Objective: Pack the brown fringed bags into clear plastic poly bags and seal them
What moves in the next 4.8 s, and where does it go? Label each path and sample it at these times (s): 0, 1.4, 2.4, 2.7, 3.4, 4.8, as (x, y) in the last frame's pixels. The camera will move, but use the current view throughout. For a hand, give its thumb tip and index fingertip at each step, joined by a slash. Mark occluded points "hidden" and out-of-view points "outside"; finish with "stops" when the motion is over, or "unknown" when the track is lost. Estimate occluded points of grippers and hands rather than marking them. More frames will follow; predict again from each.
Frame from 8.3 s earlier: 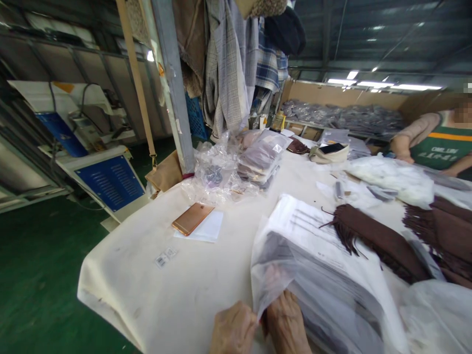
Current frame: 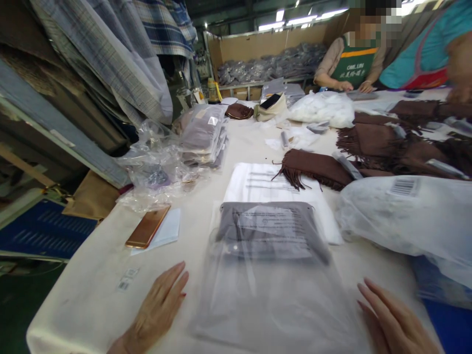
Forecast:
clear plastic poly bag: (271, 267) (270, 246) (267, 242) (266, 239) stops
left hand: (179, 292)/(188, 277) (211, 234)/(215, 238) (279, 239)/(281, 218) stops
right hand: (368, 319)/(364, 295) (321, 254)/(318, 264) (325, 249)/(315, 239) (330, 244)/(321, 242) (330, 244)/(323, 239) (344, 242)/(331, 239)

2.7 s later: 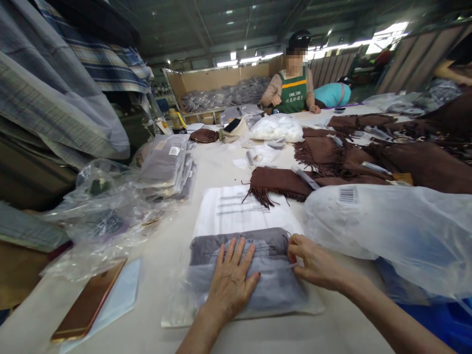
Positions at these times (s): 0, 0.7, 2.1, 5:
right hand: (302, 268)/(294, 268) (302, 268)/(295, 263) (314, 262)/(301, 262) (305, 320)/(315, 338)

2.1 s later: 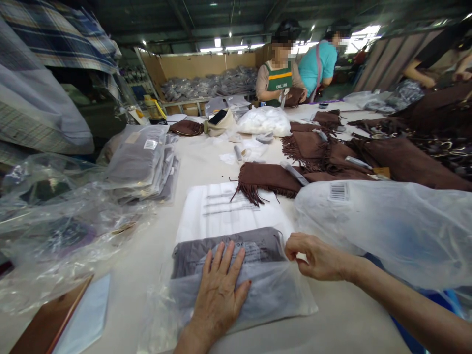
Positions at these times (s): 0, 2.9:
clear plastic poly bag: (232, 280) (228, 289)
right hand: (307, 262)/(295, 264) (304, 338)/outside

